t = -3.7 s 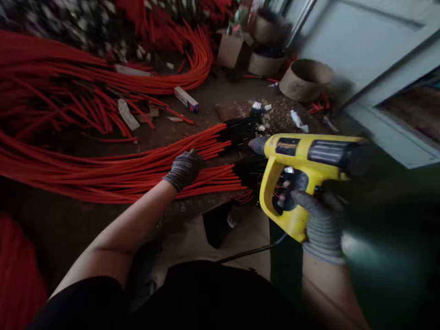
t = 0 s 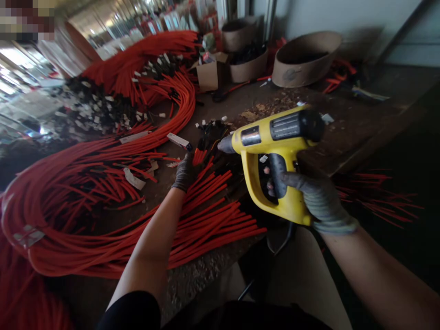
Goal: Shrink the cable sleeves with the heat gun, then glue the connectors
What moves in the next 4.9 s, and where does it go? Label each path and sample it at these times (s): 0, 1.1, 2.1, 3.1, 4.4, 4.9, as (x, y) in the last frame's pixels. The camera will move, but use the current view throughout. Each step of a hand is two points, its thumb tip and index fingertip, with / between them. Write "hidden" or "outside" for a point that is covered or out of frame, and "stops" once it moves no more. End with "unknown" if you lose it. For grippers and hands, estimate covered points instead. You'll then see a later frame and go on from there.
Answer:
yellow heat gun: (274, 151) (269, 135) (283, 140) (271, 135) (165, 138) (196, 128)
right hand: (278, 174)/(277, 161) (275, 147)/(272, 140) (292, 150)/(287, 142) (283, 143)/(276, 135) (228, 138)/(220, 138) (241, 136)/(235, 135)

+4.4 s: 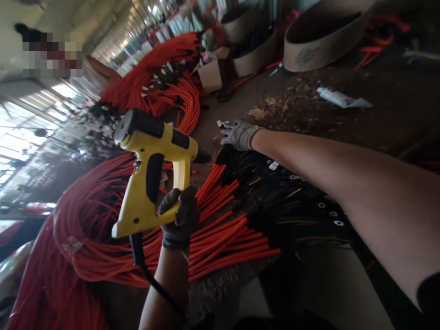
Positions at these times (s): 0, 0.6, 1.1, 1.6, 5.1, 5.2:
yellow heat gun: (157, 163) (183, 150) (183, 158) (206, 151) hidden (248, 244)
left hand: (179, 190)/(179, 202) (208, 181)/(206, 197) (208, 189)/(202, 206) (224, 182)/(220, 200) (176, 200)/(191, 199) (177, 202)/(193, 199)
right hand: (233, 144)/(224, 143) (246, 140)/(240, 139) (254, 145)/(247, 146) (257, 141)/(246, 140) unknown

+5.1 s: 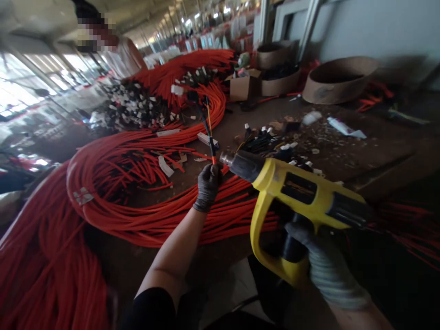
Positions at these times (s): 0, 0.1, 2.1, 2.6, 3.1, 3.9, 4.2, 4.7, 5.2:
yellow heat gun: hidden (284, 198) (238, 117) (221, 128) (210, 135) stops
single red-sleeved cable: (214, 161) (215, 162) (179, 173) (192, 173) (198, 176) (213, 183) stops
left hand: (217, 165)/(221, 172) (218, 166)/(222, 174) (181, 173)/(190, 179) (193, 177)/(203, 182) (194, 181)/(207, 187) (210, 189)/(226, 179) (212, 188)/(229, 183) (214, 189)/(226, 191) (217, 191)/(221, 198)

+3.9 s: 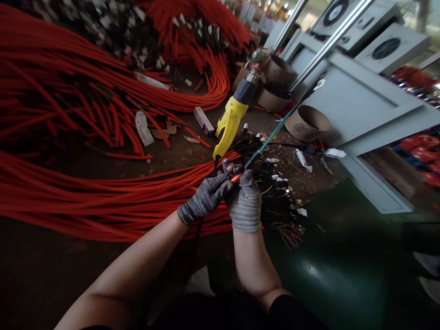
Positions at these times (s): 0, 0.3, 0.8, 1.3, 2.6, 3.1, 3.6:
single red-sleeved cable: (236, 178) (237, 178) (239, 179) (239, 179) (229, 170) (213, 161) (234, 155)
left hand: (234, 185)/(242, 176) (235, 184)/(241, 181) (237, 186)/(235, 188) (235, 188)/(225, 194) (228, 178)/(221, 186) (219, 170)/(217, 169) (225, 168)/(225, 161)
right hand: (248, 170)/(237, 171) (249, 169)/(240, 169) (260, 160)/(243, 165) (271, 153)/(253, 159) (260, 159)/(262, 160) (221, 118)/(215, 124) unknown

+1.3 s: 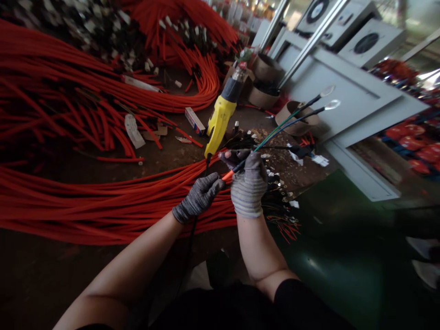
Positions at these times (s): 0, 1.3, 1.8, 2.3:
single red-sleeved cable: (228, 175) (218, 166) (203, 159) (225, 153)
left hand: (225, 184)/(217, 190) (217, 174)/(213, 183) (208, 167)/(208, 167) (217, 166)/(217, 159)
right hand: (255, 148)/(239, 155) (248, 154)/(251, 155) (211, 117)/(205, 123) unknown

